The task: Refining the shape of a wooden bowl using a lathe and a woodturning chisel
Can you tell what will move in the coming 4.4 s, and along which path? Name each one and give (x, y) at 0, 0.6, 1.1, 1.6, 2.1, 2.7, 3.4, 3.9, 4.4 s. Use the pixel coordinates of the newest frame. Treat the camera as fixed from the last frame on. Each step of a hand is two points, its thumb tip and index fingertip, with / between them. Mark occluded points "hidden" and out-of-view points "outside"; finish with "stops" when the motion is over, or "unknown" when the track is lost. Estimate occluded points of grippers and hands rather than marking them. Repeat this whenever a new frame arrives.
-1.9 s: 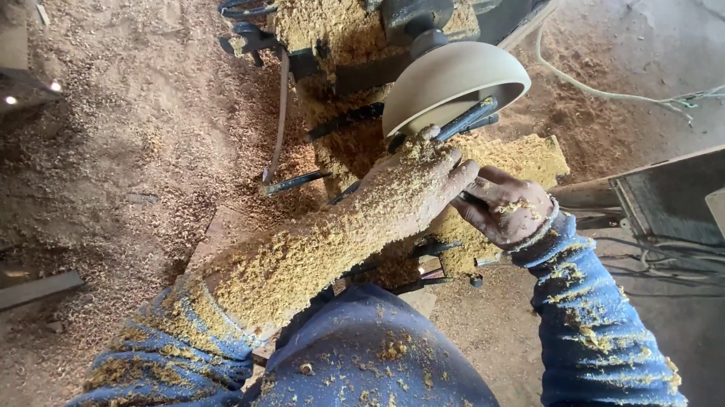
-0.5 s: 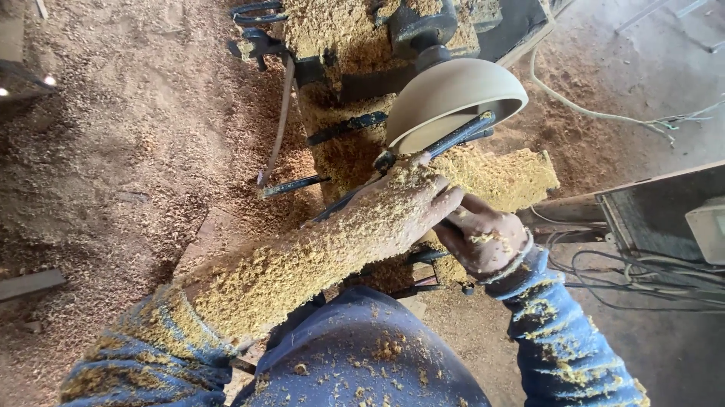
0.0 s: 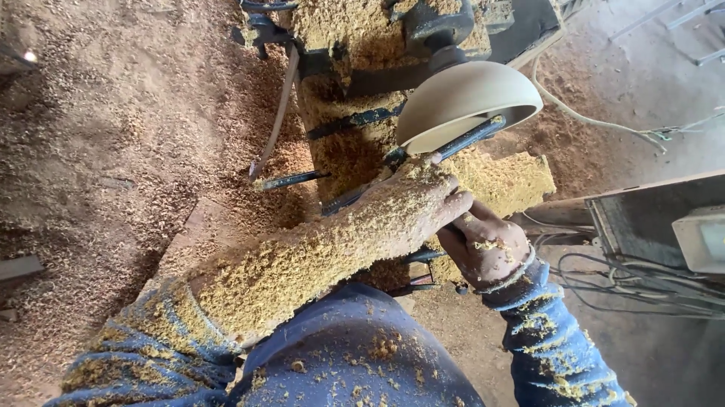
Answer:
dark flat woodturning chisel: (451, 228) (451, 228) (450, 230) (461, 279) (482, 292) (434, 249) (428, 251) stops
left hand: (433, 213)/(455, 202) (428, 212)/(455, 203) (433, 219)/(455, 203) (428, 315)/(439, 310) (330, 335)/(338, 321) (211, 293)/(222, 280) (263, 298)/(265, 299) (340, 298)/(340, 304) (316, 296)/(313, 285)
right hand: (438, 230)/(435, 205) (441, 227)/(435, 205) (436, 230)/(432, 210) (468, 312)/(487, 280) (482, 316)/(482, 309) (420, 260)/(431, 255) outside/(408, 392) unknown

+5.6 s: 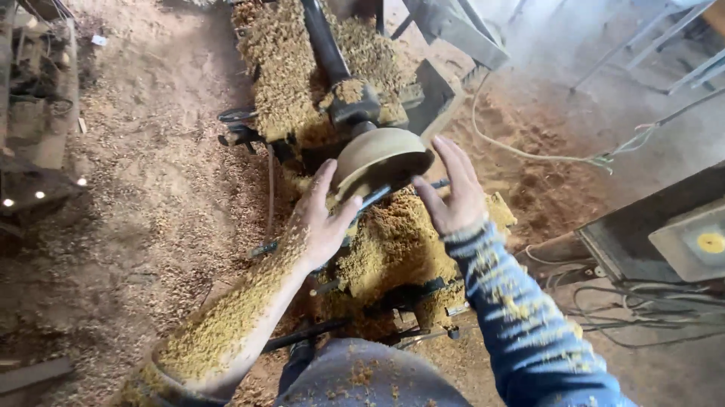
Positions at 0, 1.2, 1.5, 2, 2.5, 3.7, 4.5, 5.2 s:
left hand: (356, 195)/(331, 161) (350, 205)/(326, 163) (350, 204)/(326, 163) (345, 203)/(326, 159) (342, 201)/(325, 152) (345, 201)/(336, 148) (340, 194)/(327, 145) (338, 191)/(321, 144)
right hand: (414, 178)/(436, 141) (401, 153)/(408, 130) (413, 153)/(416, 131) (413, 152)/(410, 133) (372, 166)/(394, 126) (393, 152)/(391, 128) (347, 165)/(360, 131) (336, 173)/(350, 133)

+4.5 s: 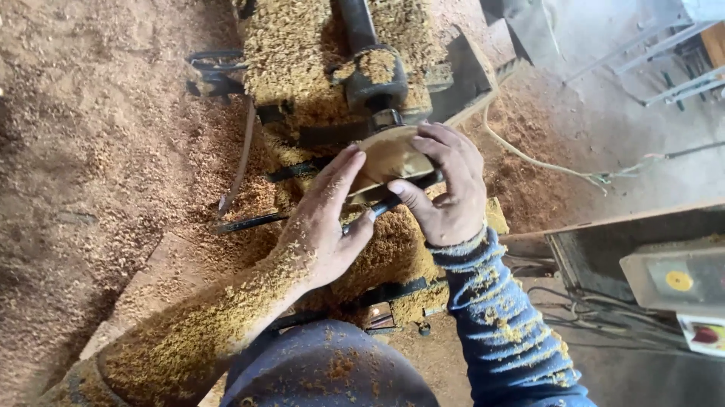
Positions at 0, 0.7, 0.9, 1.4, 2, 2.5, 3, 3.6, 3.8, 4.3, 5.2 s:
wooden bowl: (393, 162) (378, 151) (378, 148) (379, 148) (377, 153) (375, 152) (379, 151) (375, 160) (378, 161) (384, 160) (403, 168)
left hand: (367, 214)/(361, 150) (362, 208)/(350, 144) (361, 205)/(346, 146) (359, 209)/(349, 146) (349, 202)/(336, 140) (345, 205)/(336, 142) (347, 209)/(342, 146) (355, 205)/(347, 153) (356, 206)/(352, 152) (358, 212)/(366, 150) (356, 206)/(360, 153)
right hand: (386, 185)/(411, 142) (367, 188)/(393, 138) (371, 183)/(400, 140) (373, 180)/(404, 141) (363, 190)/(411, 141) (367, 187)/(417, 141) (379, 182)/(425, 138) (382, 192)/(421, 140) (389, 183)/(410, 140) (393, 184)/(416, 141) (464, 171)/(456, 142)

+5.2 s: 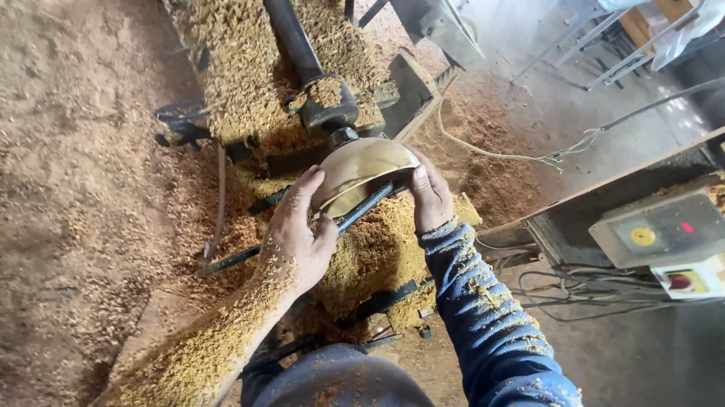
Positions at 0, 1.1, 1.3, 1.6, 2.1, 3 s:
left hand: (325, 215)/(320, 166) (334, 225)/(326, 172) stops
right hand: (415, 167)/(405, 145) (406, 186)/(395, 179) (391, 194)/(380, 190) (361, 181)/(355, 194) (374, 195)/(371, 198) (344, 188)/(353, 194)

